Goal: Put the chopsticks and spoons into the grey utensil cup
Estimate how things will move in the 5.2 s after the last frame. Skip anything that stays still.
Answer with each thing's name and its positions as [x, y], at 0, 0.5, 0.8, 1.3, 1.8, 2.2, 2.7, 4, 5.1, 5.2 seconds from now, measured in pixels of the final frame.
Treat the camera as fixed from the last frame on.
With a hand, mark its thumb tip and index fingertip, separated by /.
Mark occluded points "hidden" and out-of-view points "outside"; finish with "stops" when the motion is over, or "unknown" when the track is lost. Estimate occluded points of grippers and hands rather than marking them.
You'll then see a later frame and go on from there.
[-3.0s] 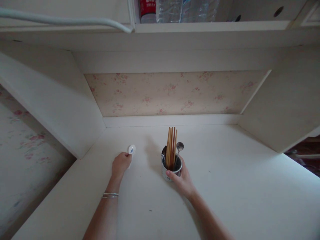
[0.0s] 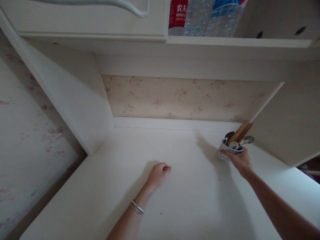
grey perforated utensil cup: [213, 160] [227, 153] stops
white ceramic spoon: [217, 155] [232, 148] stops
bunch of wooden chopsticks: [222, 141] [238, 136] stops
long thin metal spoon with round bowl: [228, 148] [243, 144] stops
large metal spoon: [211, 145] [227, 139] stops

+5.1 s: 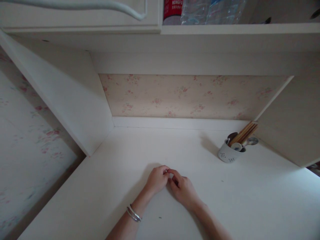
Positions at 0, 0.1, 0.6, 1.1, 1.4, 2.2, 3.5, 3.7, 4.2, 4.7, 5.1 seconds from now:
grey perforated utensil cup: [230, 153] [230, 153] [230, 153] [230, 153] [230, 153] [230, 153] [230, 153] [230, 153] [230, 153] [226, 152] [223, 152]
white ceramic spoon: [237, 147] [237, 147] [237, 147] [237, 147] [237, 147] [237, 147] [237, 147] [237, 147] [237, 147] [232, 146] [229, 145]
bunch of wooden chopsticks: [244, 134] [244, 134] [244, 134] [244, 134] [244, 134] [244, 134] [244, 134] [244, 134] [244, 134] [235, 133] [230, 133]
long thin metal spoon with round bowl: [250, 142] [250, 142] [250, 142] [250, 142] [250, 142] [250, 142] [250, 142] [250, 142] [250, 142] [242, 140] [236, 139]
large metal spoon: [231, 137] [231, 137] [231, 137] [231, 137] [231, 137] [231, 137] [231, 137] [231, 137] [231, 137] [226, 137] [222, 137]
right hand: [171, 180]/[166, 173] [171, 181]/[166, 173] [171, 180]/[166, 173] [171, 181]/[166, 173] [171, 181]/[166, 173] [171, 180]/[166, 173] [171, 180]/[166, 173] [172, 180]/[167, 173] [219, 158]/[235, 163] unknown

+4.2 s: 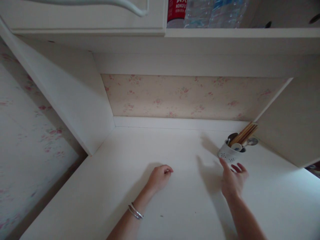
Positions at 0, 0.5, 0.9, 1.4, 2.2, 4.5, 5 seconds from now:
grey perforated utensil cup: [230, 153] [226, 152] [223, 151] [164, 174] [164, 188] [170, 177] [170, 178]
white ceramic spoon: [237, 147] [232, 146] [229, 145] [160, 158] hidden [130, 146] hidden
bunch of wooden chopsticks: [244, 135] [236, 133] [230, 133] [148, 151] [144, 163] [126, 147] [126, 146]
long thin metal spoon with round bowl: [250, 143] [242, 141] [236, 139] [154, 150] hidden hidden hidden
large metal spoon: [232, 138] [226, 137] [222, 137] hidden hidden hidden hidden
left hand: [169, 173]/[173, 172] [169, 173]/[173, 172] [171, 171]/[173, 170] [150, 152]/[152, 145] [147, 149]/[145, 155] [127, 132]/[123, 132] unknown

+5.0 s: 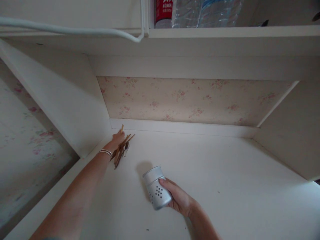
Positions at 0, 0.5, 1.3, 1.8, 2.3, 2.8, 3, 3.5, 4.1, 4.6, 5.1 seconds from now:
grey perforated utensil cup: [158, 188] [157, 187] [158, 185] [165, 172] [144, 138] stops
right hand: [160, 179]/[153, 181] [160, 180]/[153, 181] [161, 183]/[156, 175] [166, 178]/[166, 163] [162, 176]/[161, 172] [159, 177]/[157, 178] [159, 178]/[156, 179] [163, 183]/[157, 181] stops

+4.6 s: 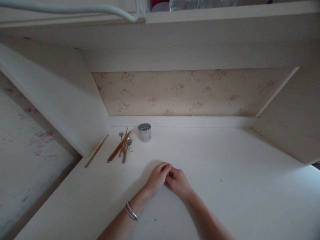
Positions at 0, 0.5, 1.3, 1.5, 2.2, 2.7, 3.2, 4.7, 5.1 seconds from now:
left hand: [171, 165]/[173, 169] [171, 165]/[173, 169] [171, 165]/[173, 169] [171, 165]/[173, 169] [171, 165]/[174, 169] [171, 165]/[173, 169] [171, 165]/[173, 169] [149, 151]/[149, 150] [128, 142]/[120, 135]

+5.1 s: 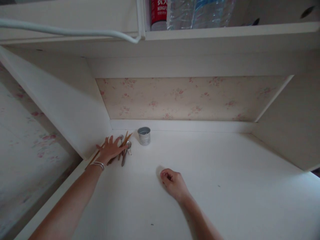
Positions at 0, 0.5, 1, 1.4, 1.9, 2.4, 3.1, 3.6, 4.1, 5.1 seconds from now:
grey perforated utensil cup: [145, 136] [145, 136] [145, 136] [145, 136] [145, 136] [144, 136] [172, 164] [175, 177] stops
white ceramic spoon: [130, 150] [132, 160] [133, 169] [137, 182] [136, 185] [139, 188] stops
bunch of wooden chopsticks: [122, 146] [124, 151] [127, 156] [129, 163] [127, 163] [129, 163] [133, 161] [135, 166] [136, 165] [130, 172]
single wooden chopstick: [98, 153] [106, 156] [115, 160] [114, 170] [112, 170] [117, 166] stops
long thin metal spoon with round bowl: [121, 140] [125, 145] [128, 149] [128, 154] [126, 154] [128, 155] stops
large metal spoon: [126, 153] [127, 162] [129, 170] [131, 178] [137, 177] [135, 185] stops
right hand: [162, 175]/[160, 178] [163, 174]/[161, 177] [163, 174]/[161, 177] [163, 176]/[161, 179] [154, 164]/[153, 162] [145, 139]/[146, 135] [177, 170]/[176, 168] [181, 188]/[178, 185] [189, 203]/[186, 187] [187, 199]/[188, 194]

